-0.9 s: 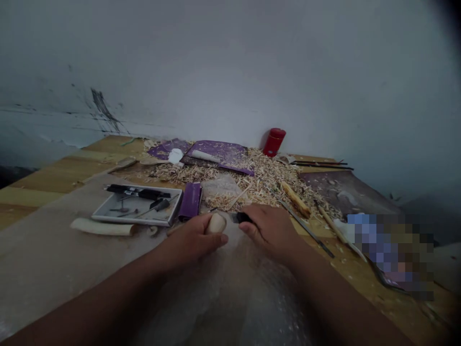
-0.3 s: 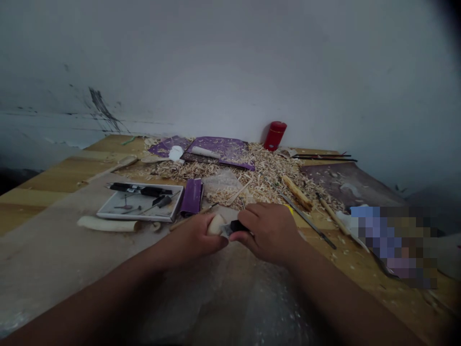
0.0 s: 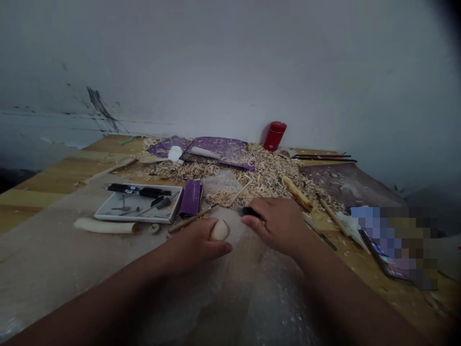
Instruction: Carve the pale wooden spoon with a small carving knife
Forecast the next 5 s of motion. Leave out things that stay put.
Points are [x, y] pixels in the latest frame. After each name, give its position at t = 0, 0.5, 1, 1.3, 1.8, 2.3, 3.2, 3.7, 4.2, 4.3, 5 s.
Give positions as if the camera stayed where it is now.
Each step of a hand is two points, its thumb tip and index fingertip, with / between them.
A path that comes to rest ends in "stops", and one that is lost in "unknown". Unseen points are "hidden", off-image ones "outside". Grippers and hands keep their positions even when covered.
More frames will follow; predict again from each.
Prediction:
pale wooden spoon: [220, 231] [217, 231] [214, 228] [216, 227] [215, 225] [220, 228] [213, 234] [218, 233] [213, 218] [214, 217] [213, 225]
small black-handled carving knife: [248, 211] [236, 233] [235, 228] [251, 206] [232, 229] [247, 211] [232, 234] [251, 202] [247, 209] [244, 215] [230, 231]
left hand: [230, 247]/[228, 244] [224, 243]/[221, 242] [220, 246]/[217, 245] [227, 243]/[220, 240] [222, 236]/[219, 236] [228, 242]/[222, 239] [211, 243]/[210, 245] [221, 242]/[215, 243] [221, 220]/[216, 225] [220, 218]/[215, 225] [234, 238]/[219, 233]
right hand: [247, 215]/[256, 213] [232, 243]/[244, 230] [235, 234]/[246, 222] [251, 207]/[261, 206] [226, 240]/[240, 229] [245, 216]/[254, 214] [227, 246]/[240, 234] [250, 204]/[258, 209] [242, 218]/[253, 224] [239, 223]/[249, 228] [228, 240]/[233, 238]

